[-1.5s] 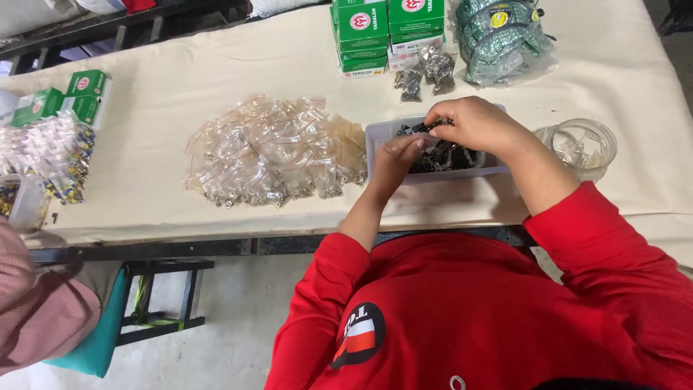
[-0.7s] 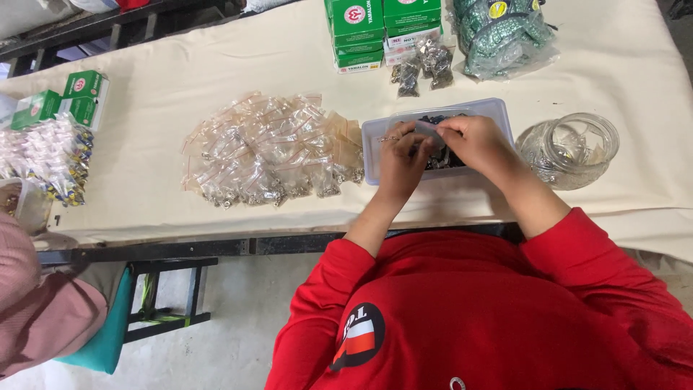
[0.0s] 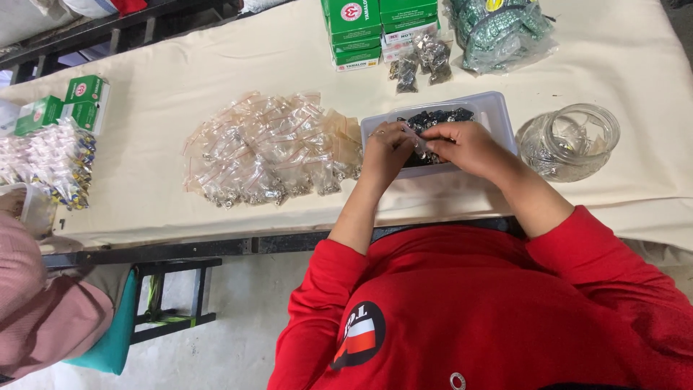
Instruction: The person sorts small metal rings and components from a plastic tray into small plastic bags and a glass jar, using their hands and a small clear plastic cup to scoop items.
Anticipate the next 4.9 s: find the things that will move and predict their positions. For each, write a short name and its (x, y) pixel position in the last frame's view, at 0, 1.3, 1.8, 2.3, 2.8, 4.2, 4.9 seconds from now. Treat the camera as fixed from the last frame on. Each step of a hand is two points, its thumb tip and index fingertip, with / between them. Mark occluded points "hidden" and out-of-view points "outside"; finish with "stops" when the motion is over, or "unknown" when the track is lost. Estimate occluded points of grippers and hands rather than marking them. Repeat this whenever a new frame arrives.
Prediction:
clear glass jar: (567, 142) (567, 142) (567, 142) (566, 142) (561, 158) (563, 126) (563, 126)
left hand: (417, 134)/(419, 141) (437, 169)/(429, 125) (436, 168)/(427, 133) (425, 150)/(416, 118) (424, 150)/(415, 122) (436, 157)/(422, 127) (437, 168)/(435, 137)
right hand: (432, 144)/(421, 136) (434, 140)/(431, 144) (443, 148)/(435, 139) (574, 176)/(573, 153) (559, 193)/(553, 180) (518, 152)/(515, 144) (443, 158)/(430, 157)

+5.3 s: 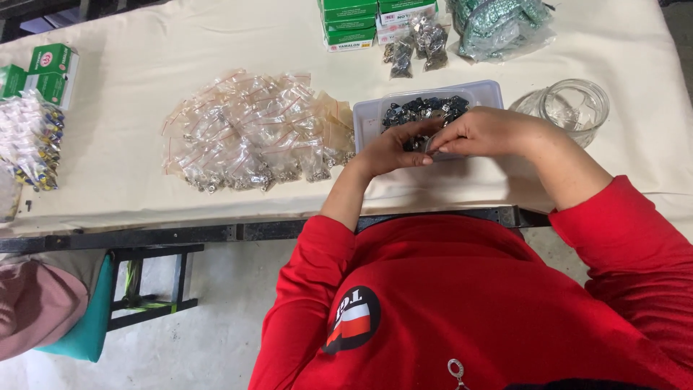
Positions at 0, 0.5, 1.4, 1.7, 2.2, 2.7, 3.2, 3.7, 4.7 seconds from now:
small clear zip bag: (423, 144) (422, 125) (425, 126) (427, 129) (428, 128) (427, 128) (422, 124) stops
bunch of small metal clips: hidden (463, 133) (462, 127) (460, 120) (461, 112) (449, 116) (470, 113) (452, 124) (461, 116)
left hand: (436, 165)/(442, 124) (428, 141)/(429, 110) (440, 141)/(428, 110) (440, 143)/(430, 110) (436, 144)/(426, 113) (435, 143)/(425, 113) (435, 137)/(420, 110) (434, 139)/(421, 110) (434, 133)/(419, 107)
right hand: (443, 148)/(429, 151) (444, 124)/(433, 119) (441, 119)/(435, 111) (440, 110)/(438, 102) (448, 124)/(442, 114) (442, 123)/(437, 116) (459, 105)/(447, 94) (430, 106)/(423, 104) (442, 104)/(437, 101)

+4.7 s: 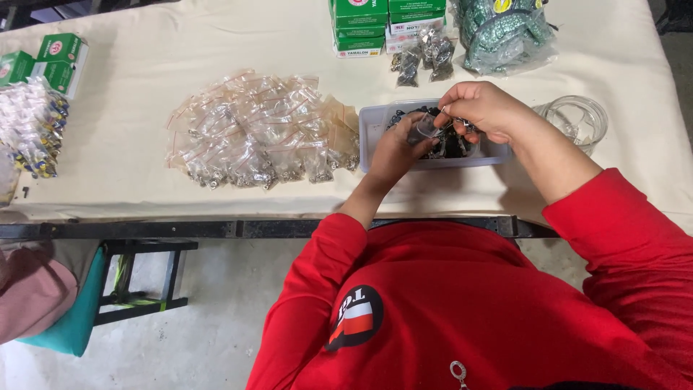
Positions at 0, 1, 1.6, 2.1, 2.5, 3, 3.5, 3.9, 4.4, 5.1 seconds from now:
bunch of small metal clips: (465, 125) (468, 108) (465, 117) (470, 110) (444, 112) (468, 109) (467, 101) (468, 109) (453, 125) (470, 105)
right hand: (447, 112)/(442, 108) (457, 99)/(442, 89) (456, 112)/(440, 103) (450, 93)/(445, 93) (439, 125)/(434, 118) (445, 90)/(441, 96) (455, 83)/(445, 88) (455, 96)/(444, 91) (429, 113)/(424, 108) (468, 76)/(458, 85)

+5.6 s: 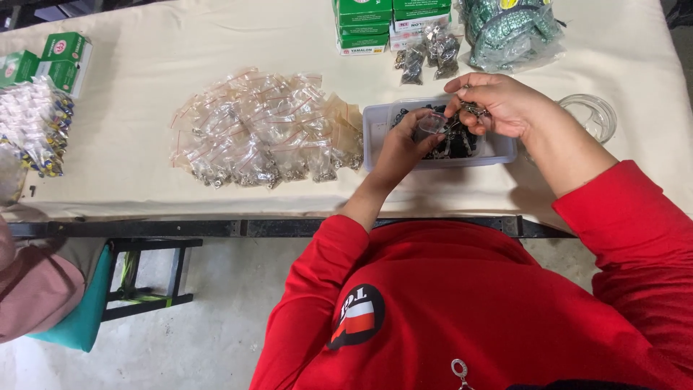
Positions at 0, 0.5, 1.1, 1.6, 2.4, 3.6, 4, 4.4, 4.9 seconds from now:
bunch of small metal clips: (473, 110) (448, 111) (454, 116) (464, 107) (479, 93) (466, 118) (466, 97) (473, 99) (481, 102)
right hand: (460, 95)/(448, 89) (444, 121)/(439, 119) (439, 105)/(433, 102) (439, 126)/(427, 119) (473, 83)/(466, 79) (446, 101)/(438, 102) (459, 91)/(451, 82) (440, 118)/(429, 110) (478, 89)/(470, 68)

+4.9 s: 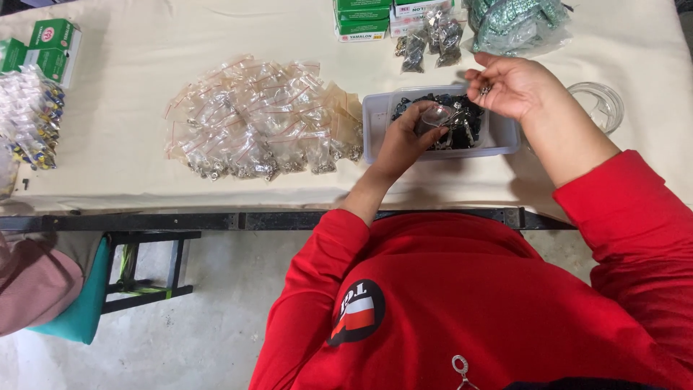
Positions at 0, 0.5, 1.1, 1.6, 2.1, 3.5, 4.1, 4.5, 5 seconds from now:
small clear zip bag: (435, 117) (433, 118) (408, 99) (399, 93) stops
bunch of small metal clips: (484, 92) (456, 93) hidden hidden hidden hidden hidden hidden hidden
left hand: (444, 132)/(436, 110) (444, 133)/(436, 107) (422, 108)/(412, 85) (410, 102)/(396, 79) stops
right hand: (480, 78)/(473, 57) (445, 98)/(435, 91) (461, 116)/(449, 118) (436, 134)/(433, 130) (432, 115)/(431, 114) (448, 105)/(443, 104) (438, 114)/(438, 116) (436, 133)/(436, 135) (435, 121)/(432, 122)

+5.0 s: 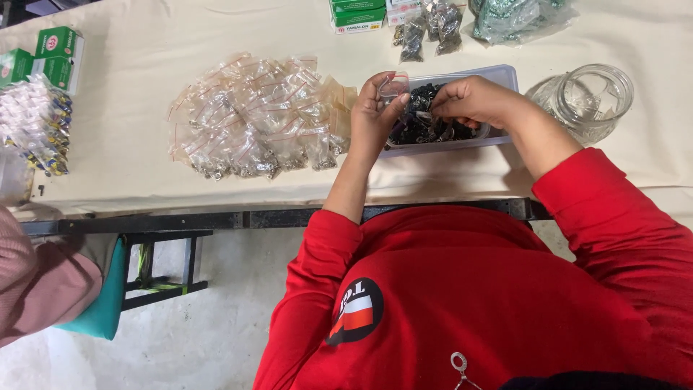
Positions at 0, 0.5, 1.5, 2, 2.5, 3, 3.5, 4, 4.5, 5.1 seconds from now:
right hand: (434, 113)/(432, 113) (440, 125)/(432, 129) (439, 88)/(443, 101) (422, 140)/(429, 137) (413, 140)/(417, 140) (446, 83)/(440, 89) (431, 138)/(428, 139) (422, 123)/(425, 122) (410, 125)/(405, 117) (435, 113)/(411, 111)

